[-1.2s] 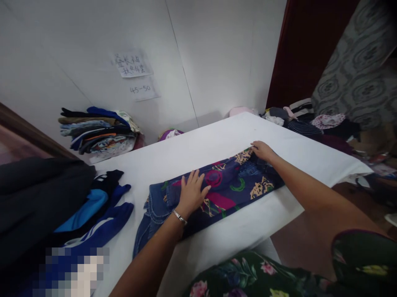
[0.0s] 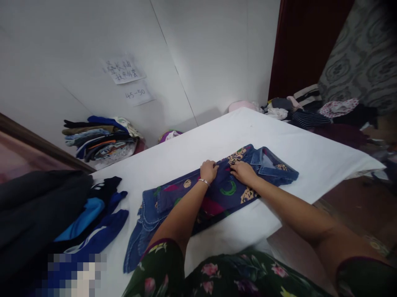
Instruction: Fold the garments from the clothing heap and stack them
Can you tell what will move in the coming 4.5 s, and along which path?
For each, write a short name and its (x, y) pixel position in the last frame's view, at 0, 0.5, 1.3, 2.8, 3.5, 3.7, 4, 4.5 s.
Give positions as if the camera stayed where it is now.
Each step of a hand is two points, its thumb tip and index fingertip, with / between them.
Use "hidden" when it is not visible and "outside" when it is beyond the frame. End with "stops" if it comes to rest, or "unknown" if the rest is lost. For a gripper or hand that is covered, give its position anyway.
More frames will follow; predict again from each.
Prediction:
patterned blue denim jacket: (219, 186) (219, 186) (219, 190) (216, 193) (216, 193) (216, 193) (213, 199) (212, 200)
left hand: (218, 165)/(217, 165) (215, 165)/(215, 165) (231, 176)/(232, 168) (221, 181)/(219, 173) (210, 195)/(204, 185) (197, 197)/(193, 190) (148, 213)/(147, 214) (144, 214)/(145, 214)
right hand: (231, 172)/(231, 170) (232, 171)/(233, 173) (233, 159)/(234, 153) (242, 161)/(243, 154) unknown

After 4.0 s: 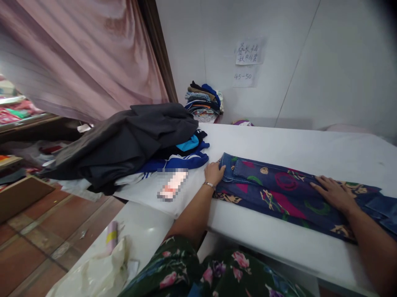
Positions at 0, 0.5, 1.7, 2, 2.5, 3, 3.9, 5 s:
patterned blue denim jacket: (297, 196) (298, 195) (305, 198) (305, 197) (296, 195) (292, 196) stops
left hand: (225, 165)/(220, 166) (223, 164)/(221, 165) (227, 171)/(235, 170) (237, 159)/(236, 159) (237, 160)/(239, 156) (237, 161)/(237, 159) (262, 176)/(264, 178) (260, 175)/(257, 179)
right hand: (317, 190)/(309, 185) (312, 178)/(312, 173) (281, 191)/(275, 186) (271, 171)/(266, 169) (263, 167)/(261, 167) (313, 174)/(309, 170) (315, 194)/(309, 189) (320, 174)/(314, 171)

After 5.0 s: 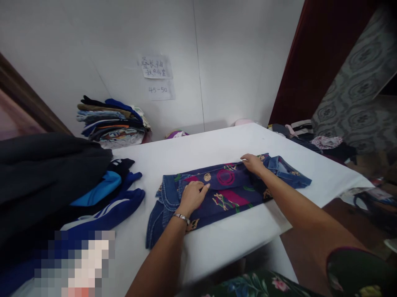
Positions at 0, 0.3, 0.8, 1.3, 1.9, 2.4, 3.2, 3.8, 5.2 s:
left hand: (208, 185)/(208, 189) (201, 189)/(205, 189) (207, 178)/(210, 177) (239, 163)/(236, 165) (241, 167)/(239, 165) (238, 164)/(237, 164) stops
right hand: (245, 161)/(241, 160) (248, 163)/(246, 163) (260, 167)/(256, 164) (254, 172)/(253, 173) (252, 170)/(249, 168) (254, 172)/(254, 176) (257, 170)/(254, 169) (255, 173)/(253, 175) (263, 158)/(260, 157)

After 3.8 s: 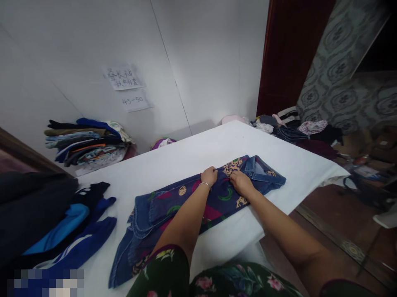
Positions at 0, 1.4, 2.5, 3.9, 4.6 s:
left hand: (216, 171)/(216, 171) (215, 170)/(217, 171) (214, 171)/(212, 172) (219, 182)/(213, 177) (207, 188)/(197, 182)
right hand: (231, 180)/(230, 182) (241, 161)/(239, 159) (240, 160)/(242, 160) (233, 172)/(232, 165) (236, 168)/(238, 162)

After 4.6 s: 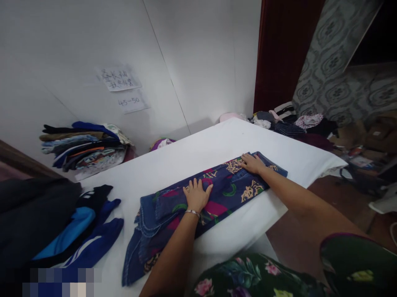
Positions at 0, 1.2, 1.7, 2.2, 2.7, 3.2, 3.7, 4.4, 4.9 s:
left hand: (211, 185)/(201, 180) (207, 195)/(197, 187) (180, 207)/(175, 200) (144, 224)/(141, 221) (134, 234)/(134, 232) (138, 233)/(138, 237) (138, 234)/(138, 231) (144, 226)/(140, 227) (144, 229)/(143, 222)
right hand: (238, 164)/(239, 158) (211, 186)/(210, 174) (219, 184)/(219, 176) unknown

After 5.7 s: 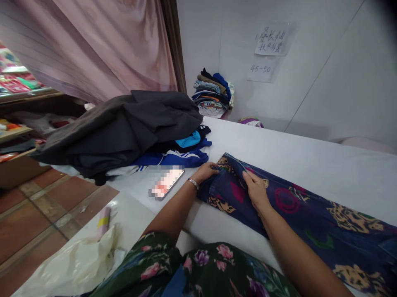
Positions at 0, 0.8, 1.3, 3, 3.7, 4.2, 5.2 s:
patterned blue denim jacket: (297, 214) (297, 216) (296, 215) hidden (276, 205) (270, 202) (277, 206)
left hand: (218, 173)/(218, 167) (214, 169)/(215, 169) (225, 165)/(216, 161) unknown
right hand: (243, 172)/(239, 167) (227, 189)/(222, 186) (224, 194)/(220, 189) (232, 204)/(230, 186) (360, 226)/(349, 212) (356, 204)/(353, 198) (355, 210)/(349, 205)

